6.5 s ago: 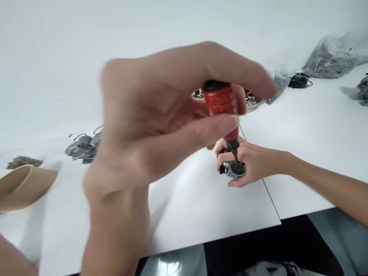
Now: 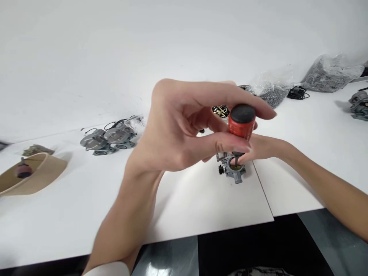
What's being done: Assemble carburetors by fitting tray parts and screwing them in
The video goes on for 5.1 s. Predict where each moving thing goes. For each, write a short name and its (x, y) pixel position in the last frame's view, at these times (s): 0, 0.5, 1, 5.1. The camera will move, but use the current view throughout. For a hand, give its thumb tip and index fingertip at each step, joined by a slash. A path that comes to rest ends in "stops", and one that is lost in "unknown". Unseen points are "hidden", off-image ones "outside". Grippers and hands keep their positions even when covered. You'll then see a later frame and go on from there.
red-handled screwdriver: (240, 136) (236, 135) (184, 105) (207, 140)
grey metal carburetor: (233, 166) (230, 166) (234, 175) hidden
left hand: (251, 148)/(278, 114) (258, 139)/(280, 92) (161, 85)/(150, 65) (112, 150)/(110, 140)
right hand: (232, 164)/(238, 158) (232, 164)/(234, 156) (230, 160)/(229, 159) (280, 130)/(273, 132)

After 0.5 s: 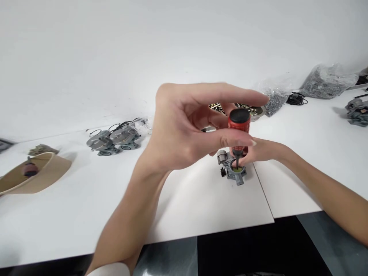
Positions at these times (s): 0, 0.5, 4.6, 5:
red-handled screwdriver: (238, 138) hidden (212, 142) (212, 142)
grey metal carburetor: (233, 166) (236, 175) hidden hidden
grey metal carburetor: hidden hidden (95, 143) (125, 162)
left hand: (258, 141)/(276, 102) (174, 93)/(166, 76) (118, 151)/(116, 141) (120, 152)/(111, 150)
right hand: (233, 165)/(236, 159) (232, 161)/(231, 161) (279, 133)/(272, 136) (255, 125)/(251, 128)

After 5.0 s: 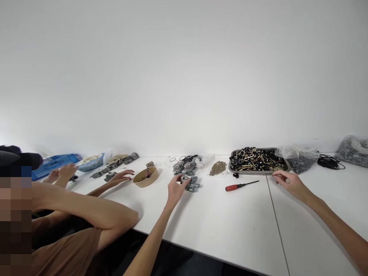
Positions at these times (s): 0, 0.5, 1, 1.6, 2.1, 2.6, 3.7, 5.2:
grey metal carburetor: (190, 183) (264, 205) (253, 205) (253, 204) (253, 204) (253, 204) (257, 196) (259, 195)
brass shaft with black lever: hidden hidden hidden hidden (240, 167) (238, 176) (245, 185) (252, 194)
left hand: (190, 177)/(186, 175) (264, 199)/(257, 187) (248, 202)/(251, 190) (248, 189)/(250, 186) (240, 176)/(236, 168) (239, 174)/(235, 173) (245, 179)/(241, 182) (248, 190)/(247, 188)
right hand: (274, 177)/(272, 179) (275, 181)/(272, 183) (271, 177)/(269, 176) (257, 164)/(261, 163) (242, 164)/(250, 167) (240, 181)/(243, 183) (254, 182)/(253, 184) (255, 182)/(254, 182)

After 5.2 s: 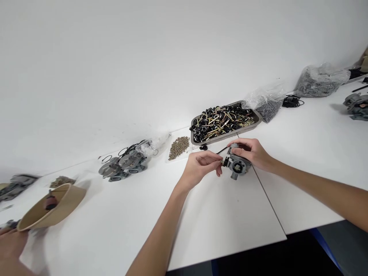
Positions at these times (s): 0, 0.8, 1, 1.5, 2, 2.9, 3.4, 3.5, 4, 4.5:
red-handled screwdriver: (216, 155) (216, 155) (209, 156) (146, 152) (155, 153) (152, 151) (154, 153) stops
grey metal carburetor: (237, 162) (241, 176) (240, 185) stops
brass shaft with black lever: (228, 163) (232, 177) (230, 189) stops
round brass valve plate: hidden hidden hidden hidden hidden hidden (233, 151) (236, 157) (241, 182) (242, 186)
left hand: (224, 163)/(222, 160) (212, 160)/(210, 154) (208, 160)/(207, 160) (139, 142)/(143, 148) (151, 144)/(151, 150) (146, 144)/(148, 150) stops
right hand: (231, 149)/(228, 148) (227, 162)/(223, 163) (223, 171)/(221, 175) (224, 169)/(223, 169) (253, 117)/(253, 116) (242, 116)/(242, 118) (231, 152)/(233, 151) (235, 158)/(235, 159) (235, 181)/(237, 181) (234, 184)/(231, 181)

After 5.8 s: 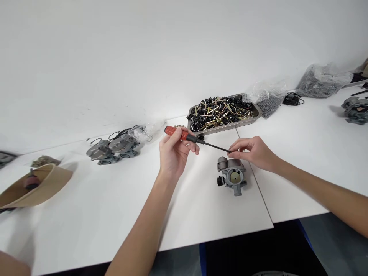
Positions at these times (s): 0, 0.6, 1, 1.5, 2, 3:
red-handled screwdriver: (194, 139) (218, 117) (199, 106) (186, 103) (190, 106) hidden
left hand: (182, 125)/(189, 133) (226, 108)/(221, 110) (208, 88)/(220, 99) unknown
right hand: (227, 155)/(228, 156) (233, 150)/(238, 153) (236, 152)/(240, 152) (234, 155)/(241, 156) (234, 158)/(242, 157) (239, 192)/(223, 165)

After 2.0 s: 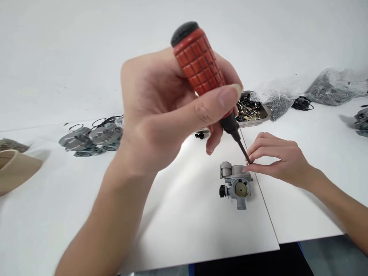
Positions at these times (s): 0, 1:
right hand: (243, 167)/(254, 168) (246, 209)/(229, 173)

